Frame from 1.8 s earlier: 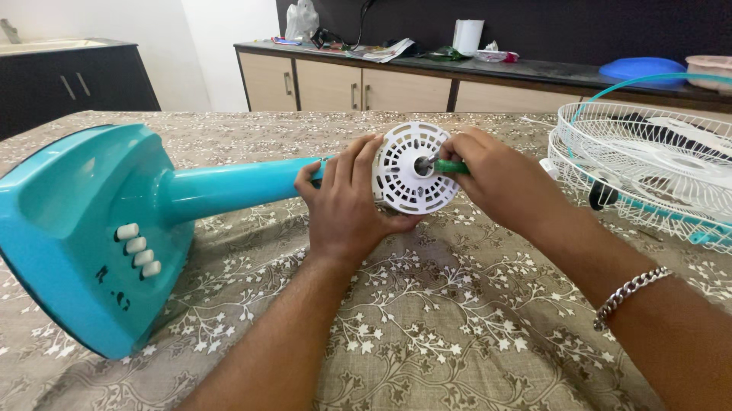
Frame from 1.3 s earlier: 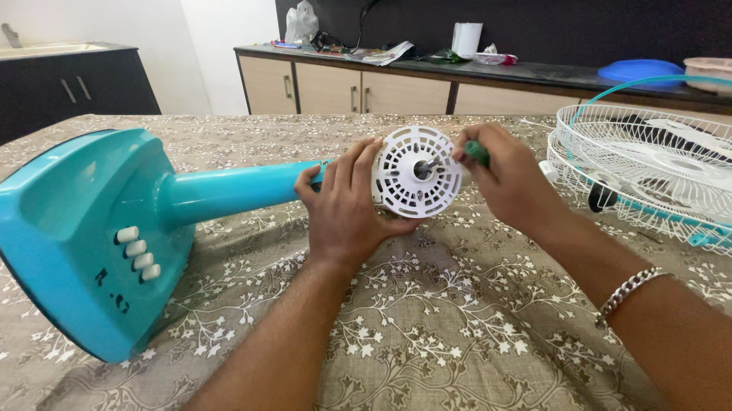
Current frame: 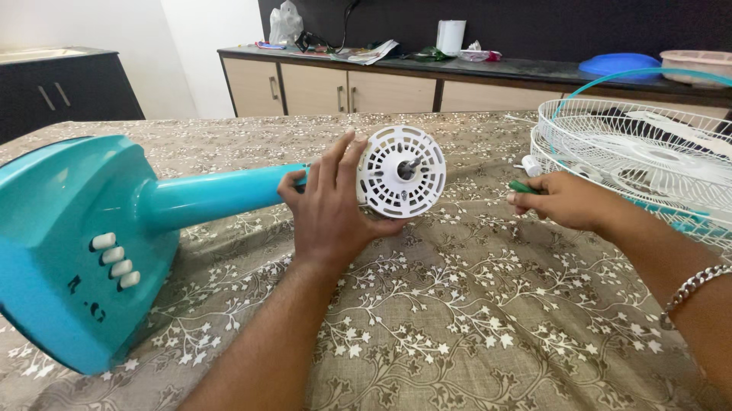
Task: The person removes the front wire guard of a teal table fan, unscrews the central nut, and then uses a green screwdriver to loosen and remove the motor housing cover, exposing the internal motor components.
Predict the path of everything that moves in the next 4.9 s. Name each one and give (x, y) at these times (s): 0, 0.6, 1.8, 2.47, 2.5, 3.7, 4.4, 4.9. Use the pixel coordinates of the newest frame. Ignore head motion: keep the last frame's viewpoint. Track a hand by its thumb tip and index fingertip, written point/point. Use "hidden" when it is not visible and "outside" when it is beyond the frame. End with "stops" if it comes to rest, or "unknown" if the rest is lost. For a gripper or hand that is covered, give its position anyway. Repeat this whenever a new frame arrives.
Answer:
green screwdriver: (522, 190) (478, 114) (437, 157) (443, 150) (444, 149) (421, 155) (421, 153) (411, 158)
left hand: (408, 231)/(357, 140) (410, 220)/(358, 125) (408, 216)/(347, 134) stops
right hand: (513, 202)/(516, 210) (493, 91)/(471, 108) (425, 156)/(444, 116) (439, 148)/(452, 119) (438, 148)/(452, 119) (418, 167)/(406, 129) (417, 164)/(408, 122) (421, 167)/(397, 128)

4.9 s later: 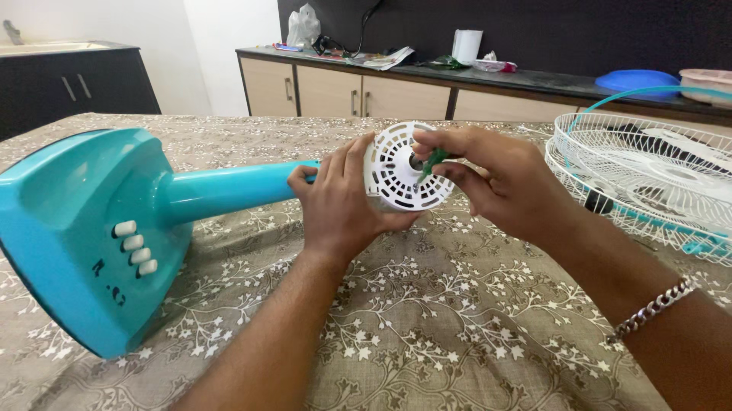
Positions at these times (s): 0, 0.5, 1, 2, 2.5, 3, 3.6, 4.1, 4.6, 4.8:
teal table fan body: (172, 199) (167, 197) (168, 199) (168, 203) (166, 209) (159, 211) (165, 211) (167, 209) stops
green screwdriver: (431, 163) (462, 186) (460, 208) (458, 227) (455, 228) (451, 222) (446, 216) (451, 242) (451, 249) (457, 249)
white slotted motor cover: (412, 167) (414, 154) (418, 160) (420, 174) (420, 183) (414, 175) (415, 173) (422, 175) (431, 172) (433, 175)
left hand: (424, 220)/(366, 134) (412, 215)/(394, 88) (400, 218)/(402, 108) (399, 231)/(409, 123) (404, 238)/(411, 133) (397, 228)/(402, 126) (401, 227)/(403, 123) (413, 230)/(408, 123) (429, 217)/(416, 121) (430, 218)/(420, 121)
right hand: (441, 173)/(420, 133) (462, 199)/(479, 187) (450, 184)/(436, 200) (436, 202)/(427, 209) (427, 208)/(429, 211) (424, 209)/(423, 228) (430, 199)/(408, 212) (430, 207)/(427, 207) (436, 209)/(437, 211) (439, 207)/(442, 210)

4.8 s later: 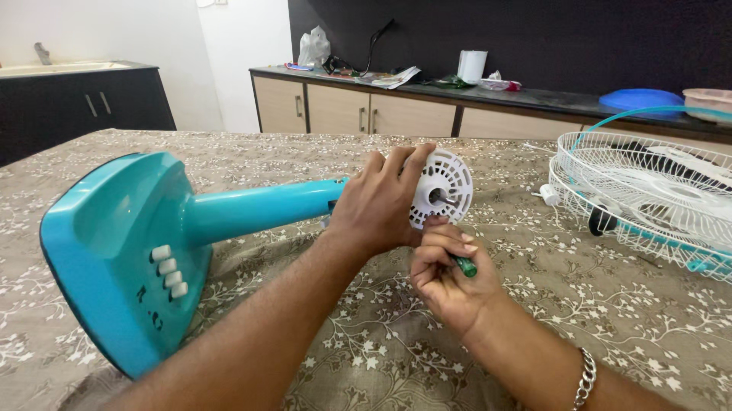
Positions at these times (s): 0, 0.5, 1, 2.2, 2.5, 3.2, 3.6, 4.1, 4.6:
green screwdriver: (461, 261) (465, 250) hidden (464, 230) (464, 228) (465, 240) (439, 233) (463, 229) (471, 222)
white slotted motor cover: (438, 191) (433, 193) (423, 176) (429, 186) (430, 188) (436, 205) (433, 202) (425, 182) (424, 184)
left hand: (435, 231)/(425, 141) (416, 242)/(423, 143) (411, 227)/(410, 125) (417, 238)/(410, 135) (421, 241)/(414, 140) (420, 258)/(427, 155) (417, 251)/(424, 153) (423, 239)/(408, 134) (417, 237)/(408, 130)
right hand: (444, 221)/(446, 224) (433, 219)/(441, 219) (430, 210)/(436, 221) (453, 214)/(439, 217) (456, 209)/(459, 216) (452, 226)/(437, 237) (439, 246)/(447, 251) (451, 211)/(442, 223) (464, 199)/(452, 217)

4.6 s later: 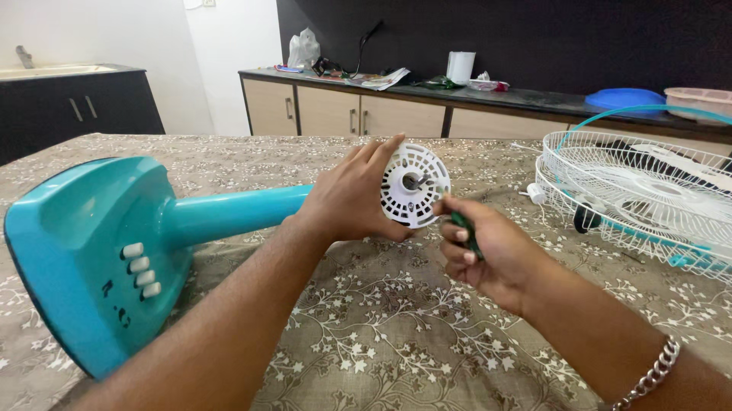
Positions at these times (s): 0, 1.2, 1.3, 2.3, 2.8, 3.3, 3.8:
green screwdriver: (460, 223) (465, 165) (467, 170) (449, 192) (440, 153) (467, 174) (532, 183)
white slotted motor cover: (413, 185) (410, 236) (414, 239) (416, 241) (420, 243) (419, 249) (417, 253)
left hand: (406, 239)/(397, 131) (396, 282)/(415, 191) (396, 280)/(422, 196) (400, 285)/(408, 199) (396, 279)/(411, 197) (398, 277)/(420, 201) (395, 248)/(375, 252)
right hand: (452, 200)/(441, 218) (486, 139)/(474, 162) (486, 140)/(472, 161) (435, 172)/(441, 175) (431, 152)/(432, 141) (460, 179)/(464, 154) (533, 144)/(521, 163)

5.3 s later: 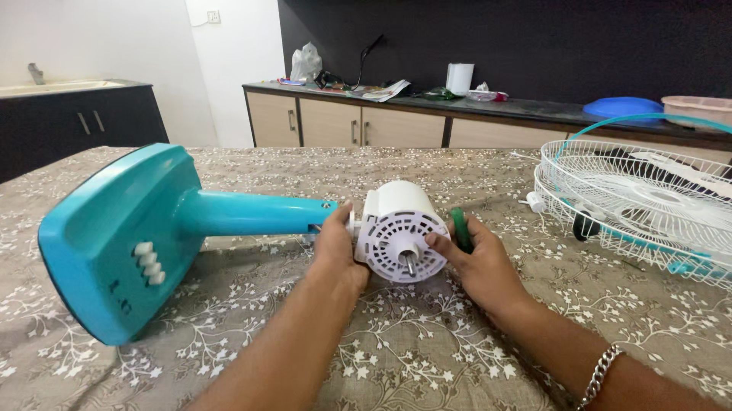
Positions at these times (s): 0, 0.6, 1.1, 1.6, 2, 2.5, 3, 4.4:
green screwdriver: (461, 232) (448, 187) (451, 173) (479, 210) (451, 203) (455, 205) (461, 211) hidden
white slotted motor cover: (403, 247) (396, 209) (396, 202) (400, 207) (399, 200) (406, 203) (403, 198) (410, 198)
left hand: (347, 201)/(374, 207) (341, 184)/(363, 195) (338, 206)/(378, 199) (349, 215)/(386, 195) (349, 207)/(388, 186) (354, 203)/(395, 181) (351, 200)/(394, 177) (332, 188)/(386, 173)
right hand: (431, 236)/(435, 243) (416, 181)/(418, 206) (423, 167)/(426, 191) (495, 178)/(499, 180) (461, 191)/(444, 199) (443, 181)/(430, 185) (471, 183)/(462, 199) (471, 173)/(470, 184)

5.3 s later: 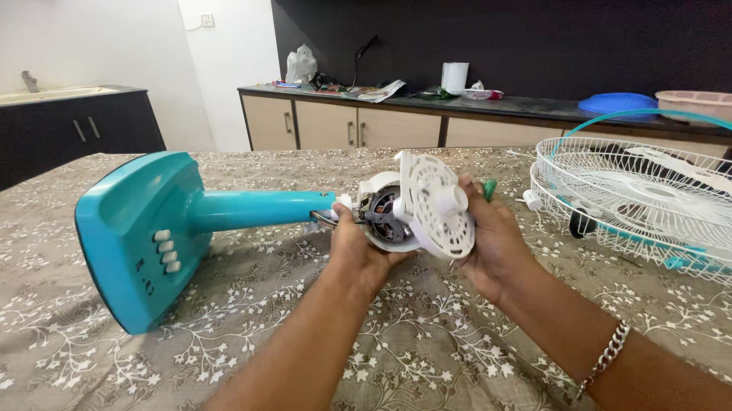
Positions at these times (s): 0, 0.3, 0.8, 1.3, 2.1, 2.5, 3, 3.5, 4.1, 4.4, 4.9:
green screwdriver: (487, 193) (496, 225) (507, 226) (480, 246) (473, 242) (468, 253) (473, 241) (461, 253) (464, 247) (459, 251) (493, 228)
white slotted motor cover: (438, 205) (453, 196) (445, 202) (409, 236) (415, 252) (415, 258) (419, 268) (423, 293) (419, 282) stops
left hand: (338, 206)/(382, 203) (340, 206)/(367, 214) (333, 213)/(323, 231) (382, 219)/(394, 220) (411, 238)/(411, 236) (418, 243)/(415, 239) (422, 256)/(412, 249) (422, 279)/(420, 265) (417, 264)/(411, 246) (414, 261)/(407, 248) (411, 255)/(406, 244)
right hand: (469, 188)/(452, 192) (475, 208)/(491, 204) (472, 218)/(496, 222) (453, 255)/(462, 250) (437, 237)/(449, 214) (435, 246)/(432, 241) (451, 236)/(430, 247) (441, 264)/(426, 266) (434, 257)/(416, 246) (432, 263)/(415, 256) (467, 237)/(459, 249)

